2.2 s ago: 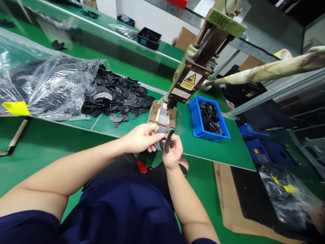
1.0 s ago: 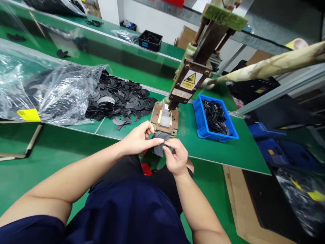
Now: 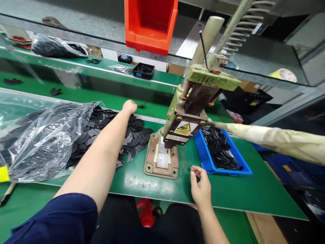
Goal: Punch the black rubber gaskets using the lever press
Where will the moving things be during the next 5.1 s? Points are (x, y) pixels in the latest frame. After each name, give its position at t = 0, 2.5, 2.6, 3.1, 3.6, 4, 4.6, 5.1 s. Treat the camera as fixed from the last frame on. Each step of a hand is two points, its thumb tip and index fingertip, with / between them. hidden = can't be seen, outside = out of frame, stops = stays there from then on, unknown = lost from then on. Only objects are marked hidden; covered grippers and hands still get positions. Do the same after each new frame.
tape-wrapped press lever: (264, 136) (264, 136) (264, 136) (264, 136) (264, 136) (264, 136) (287, 145) (220, 171)
small black strip: hidden hidden (238, 171) (177, 212) (168, 233) (160, 219) (160, 150) (163, 150)

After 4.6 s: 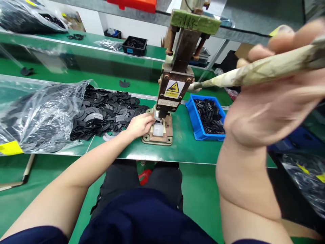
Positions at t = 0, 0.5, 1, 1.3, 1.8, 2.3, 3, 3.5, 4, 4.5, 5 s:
tape-wrapped press lever: (254, 72) (203, 117) (200, 118) (201, 116) (200, 116) (201, 117) (202, 118) (203, 117) (202, 118) (199, 118) (199, 117)
black crescent rubber gasket: hidden hidden hidden hidden (123, 80) (136, 125) (153, 119) (154, 120) (156, 120) stops
left hand: (153, 122)/(155, 121) (155, 122)/(158, 123) (125, 91)/(125, 88) (123, 93)/(124, 88) (123, 80)/(125, 80) (137, 129)/(139, 122) (159, 120)/(152, 118) (160, 119)/(153, 119) (162, 121)/(155, 119) (126, 108)/(126, 106) (134, 120)/(132, 112)
right hand: (321, 79)/(255, 77) (198, 145)/(201, 150) (191, 147)/(195, 152) (195, 149)/(195, 154) (196, 145)/(196, 153) (193, 144)/(196, 150) (193, 145)/(196, 151) (195, 148)/(195, 151) (195, 145)/(196, 148) (193, 144)/(195, 150) (191, 143)/(196, 149)

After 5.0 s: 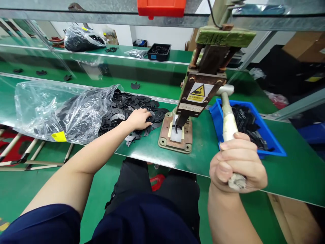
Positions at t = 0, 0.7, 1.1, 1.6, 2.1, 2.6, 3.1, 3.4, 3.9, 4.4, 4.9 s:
tape-wrapped press lever: (230, 127) (229, 127) (229, 127) (226, 127) (225, 127) (265, 107) outside stops
black crescent rubber gasket: (177, 128) (177, 128) (177, 128) (177, 128) (177, 128) (174, 126) (171, 147) (171, 152) (169, 152) (170, 152) (156, 102)
black crescent rubber gasket: hidden hidden (153, 116) (169, 124) (170, 125) (167, 126) (162, 145) (162, 150) (162, 154) (167, 155) (156, 102)
left hand: (152, 123)/(151, 116) (151, 123)/(151, 120) (152, 119)/(151, 118) (174, 125)/(169, 125) (176, 127)/(169, 125) (174, 124)/(168, 126) (171, 145)/(162, 145) (172, 150)/(164, 150) (169, 144)/(162, 144) (173, 147)/(164, 149) (160, 102)/(155, 104)
right hand: (217, 158)/(223, 166) (224, 163)/(224, 168) (222, 162)/(222, 168) (224, 161)/(225, 168) (225, 163)/(220, 164) unknown

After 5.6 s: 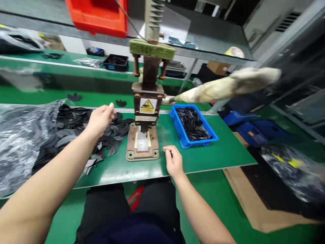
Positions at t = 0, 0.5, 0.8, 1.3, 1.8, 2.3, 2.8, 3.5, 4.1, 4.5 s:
tape-wrapped press lever: (223, 87) (223, 87) (223, 87) (223, 87) (223, 87) (223, 87) (223, 87) (180, 128) (175, 130) (175, 130)
small black strip: hidden hidden (207, 134) (205, 129) (164, 159) (143, 177) (137, 143) (144, 135) hidden hidden
left hand: (115, 106)/(117, 114) (127, 164)/(125, 172) (127, 164)/(124, 172) (127, 162)/(124, 169) (127, 166)/(125, 172) (142, 176)/(141, 176) (136, 145)/(134, 144) (140, 136)/(142, 137) (126, 117)/(126, 115) (133, 120)/(131, 118)
right hand: (168, 151)/(164, 150) (202, 132)/(204, 131) (204, 136)/(208, 134) (202, 130)/(204, 128) (165, 161)/(165, 157) (148, 179)/(146, 176) (187, 141)/(189, 130) (185, 151)/(190, 154) (173, 163)/(176, 168) (173, 164)/(175, 167)

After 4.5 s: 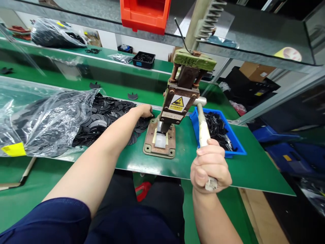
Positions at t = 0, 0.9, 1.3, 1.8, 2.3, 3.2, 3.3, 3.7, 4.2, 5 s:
black crescent rubber gasket: (152, 114) (153, 128) (156, 129) (157, 129) (160, 133) stops
black crescent rubber gasket: hidden hidden hidden hidden hidden (145, 120) (148, 120) (153, 126) (155, 129) (154, 131)
left hand: (152, 116)/(150, 115) (157, 131)/(151, 128) (162, 131)/(155, 131) (164, 133)/(160, 132) (137, 122)/(137, 119) (144, 117)/(144, 122) (147, 118)/(146, 122) (157, 131)/(151, 129) (160, 131)/(154, 130) (160, 133)/(156, 131)

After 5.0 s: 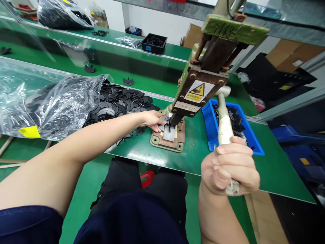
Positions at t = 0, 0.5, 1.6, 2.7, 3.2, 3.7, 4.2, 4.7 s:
tape-wrapped press lever: (225, 129) (310, 91) (319, 83) stops
black crescent rubber gasket: (170, 126) (168, 123) (169, 152) (175, 144) (151, 86) stops
black crescent rubber gasket: (164, 123) (162, 124) (162, 147) (171, 143) (151, 86) stops
left hand: (170, 126)/(165, 124) (169, 122)/(165, 123) (171, 148)/(162, 150) (173, 141)/(162, 143) (149, 82)/(147, 84) (146, 67)/(146, 77) (154, 151)/(151, 155) (155, 151)/(152, 155)

